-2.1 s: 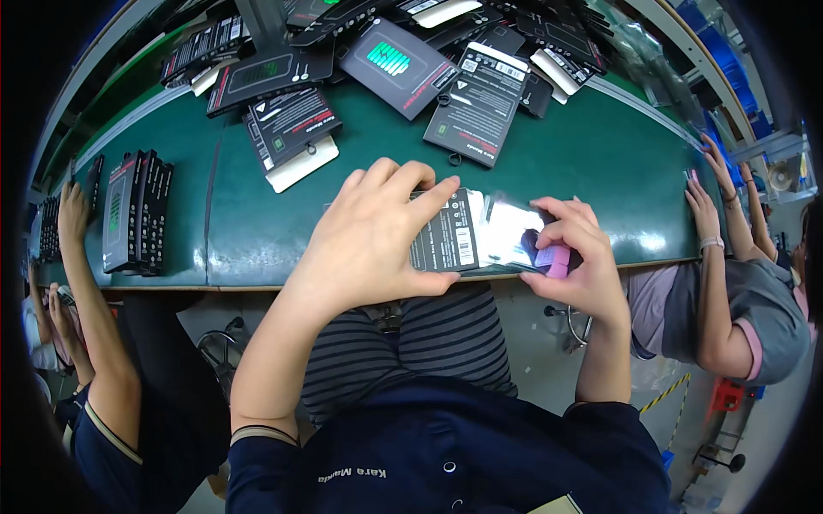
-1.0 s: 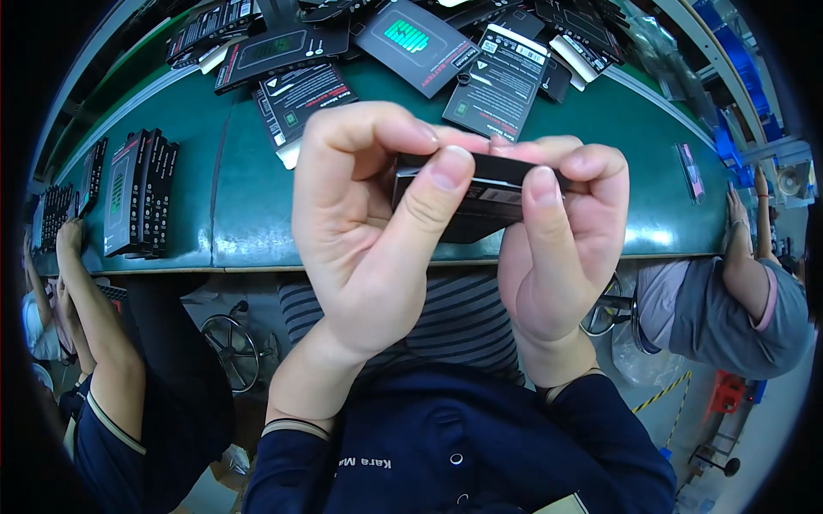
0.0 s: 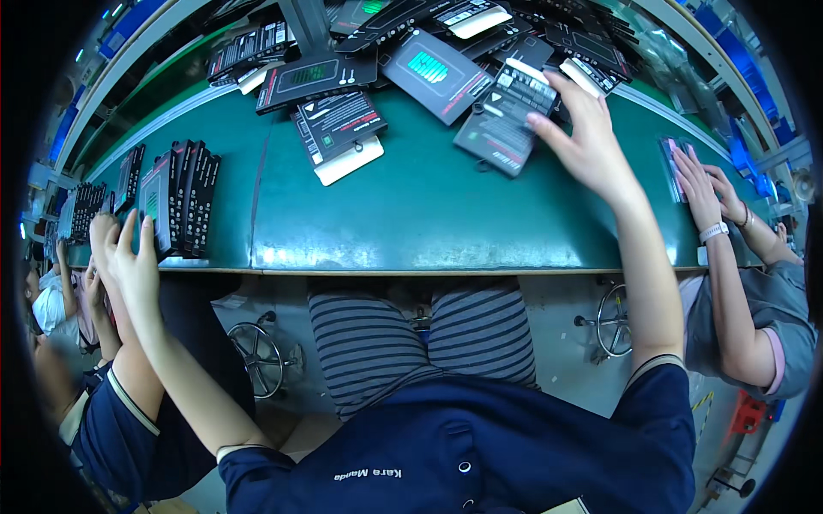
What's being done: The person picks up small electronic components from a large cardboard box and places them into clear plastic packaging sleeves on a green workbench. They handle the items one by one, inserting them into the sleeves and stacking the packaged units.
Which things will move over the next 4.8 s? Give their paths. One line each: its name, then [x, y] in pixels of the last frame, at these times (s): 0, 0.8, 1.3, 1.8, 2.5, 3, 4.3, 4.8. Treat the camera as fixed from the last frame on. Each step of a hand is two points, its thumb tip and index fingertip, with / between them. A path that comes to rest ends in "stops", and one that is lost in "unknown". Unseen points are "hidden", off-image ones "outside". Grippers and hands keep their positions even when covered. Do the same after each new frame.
black battery retail box: [507, 118] [473, 213] [502, 209] [482, 208] [245, 192] [162, 208] stops
black battery retail box: [435, 75] [435, 75] [435, 75] [435, 75] [435, 75] [434, 174] [433, 195] [442, 221]
battery in clear sleeve with pink tab: [674, 170] [584, 188] hidden hidden hidden hidden hidden hidden
battery in clear sleeve with pink tab: hidden [694, 174] [694, 174] [694, 174] [694, 174] [694, 174] [590, 198] [550, 226]
left hand: [139, 224]/[129, 210] [480, 251]/[468, 190] [499, 255]/[501, 151] [466, 167]/[432, 143] [227, 205]/[170, 163] [376, 217]/[363, 162] [465, 225]/[453, 165] [472, 254]/[467, 178]
right hand: [533, 122]/[549, 75] [578, 213]/[594, 189] [560, 240]/[576, 159] [523, 194]/[526, 163] [364, 269]/[370, 251] [472, 233]/[474, 187] [581, 222]/[584, 182] [556, 245]/[556, 205]

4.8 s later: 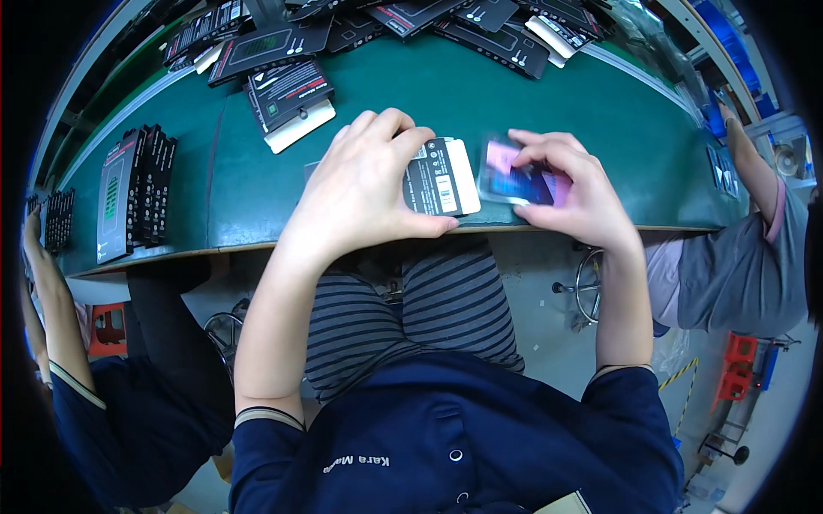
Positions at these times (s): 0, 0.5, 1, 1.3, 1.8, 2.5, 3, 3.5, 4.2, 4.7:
black battery retail box: [401, 180] [403, 187] [420, 124] [427, 146] [436, 148] [175, 166] stops
battery in clear sleeve with pink tab: [521, 176] [493, 187] hidden hidden hidden hidden hidden hidden hidden hidden
left hand: [437, 214]/[427, 133] [441, 221]/[434, 141] [484, 163]/[387, 74] [380, 106]/[344, 74] [343, 121]/[312, 82] [204, 172]/[194, 159] [286, 164]/[273, 132] [283, 163]/[270, 132] [287, 164]/[274, 132] [290, 164]/[276, 132]
right hand: [529, 201]/[527, 158] [492, 239]/[472, 149] [506, 129]/[464, 84] [470, 125]/[467, 86] [402, 190]/[466, 156] [426, 184]/[423, 188] [542, 116]/[511, 98] [543, 115]/[516, 101] [550, 118]/[529, 111] [551, 120]/[531, 115]

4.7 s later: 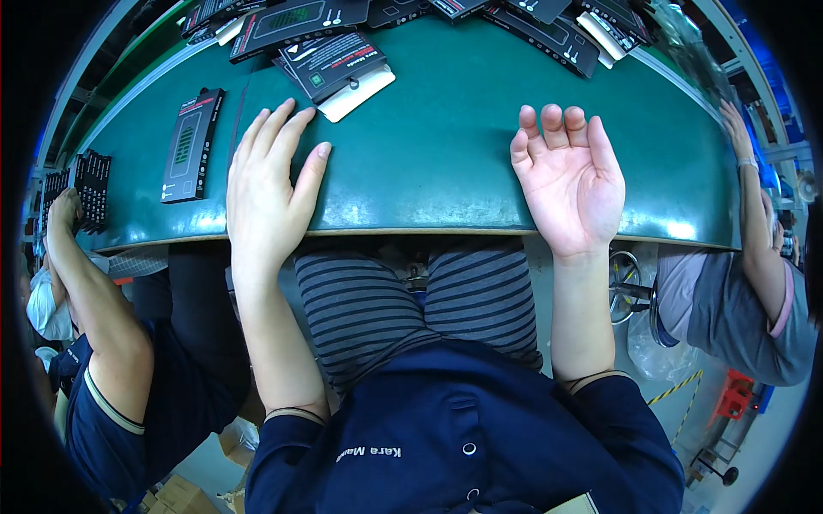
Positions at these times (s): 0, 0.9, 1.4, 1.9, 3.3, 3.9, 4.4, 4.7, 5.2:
black battery retail box: [337, 71] [337, 71] [337, 71] [337, 71] [351, 59] [451, 44] [464, 163] [483, 178] [473, 162]
black battery retail box: [300, 23] [300, 23] hidden hidden [304, 18] [431, 26] [420, 46] stops
black battery retail box: hidden hidden hidden hidden [333, 81] [495, 68] [437, 59] stops
battery in clear sleeve with pink tab: hidden hidden hidden hidden [726, 165] [695, 141] [583, 169] [578, 208] hidden

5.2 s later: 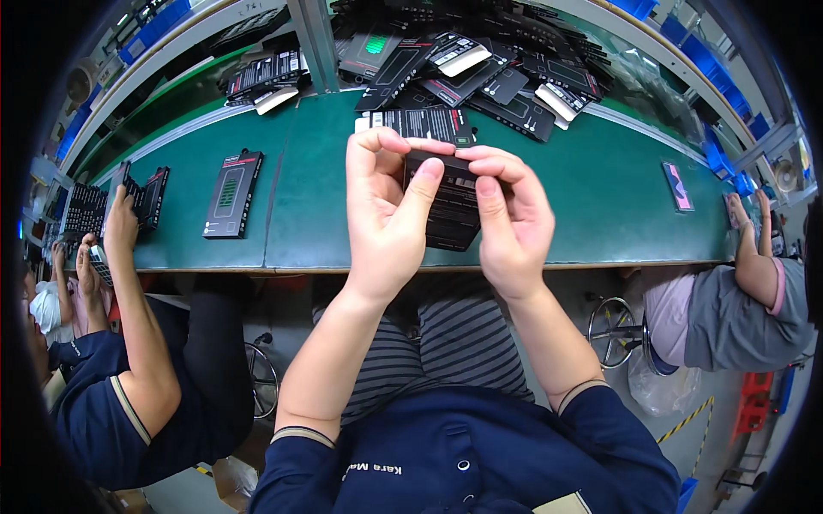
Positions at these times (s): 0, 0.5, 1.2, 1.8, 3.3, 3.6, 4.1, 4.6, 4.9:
black battery retail box: [445, 199] [422, 222] [223, 206] stops
black battery retail box: [418, 126] [418, 126] [402, 186] [379, 223] [375, 223] [379, 223] [445, 232] [445, 181] [442, 200]
battery in clear sleeve with pink tab: [678, 185] [678, 185] [678, 185] [672, 177] [625, 172] [618, 177] [520, 233] hidden hidden
left hand: [433, 156]/[407, 142] [390, 177]/[356, 150] [297, 187]/[255, 156] [407, 257]/[375, 214] [384, 271]/[375, 216] [390, 272]/[376, 218] [452, 268]/[448, 200] [487, 195]/[419, 136] [426, 163]/[401, 138]
right hand: [485, 175]/[475, 161] [416, 251]/[445, 242] [454, 243]/[451, 215] [652, 182]/[669, 181] [614, 188]/[625, 147] [611, 196]/[613, 161] [530, 257]/[522, 209] [500, 161]/[470, 140] [473, 181]/[475, 156]

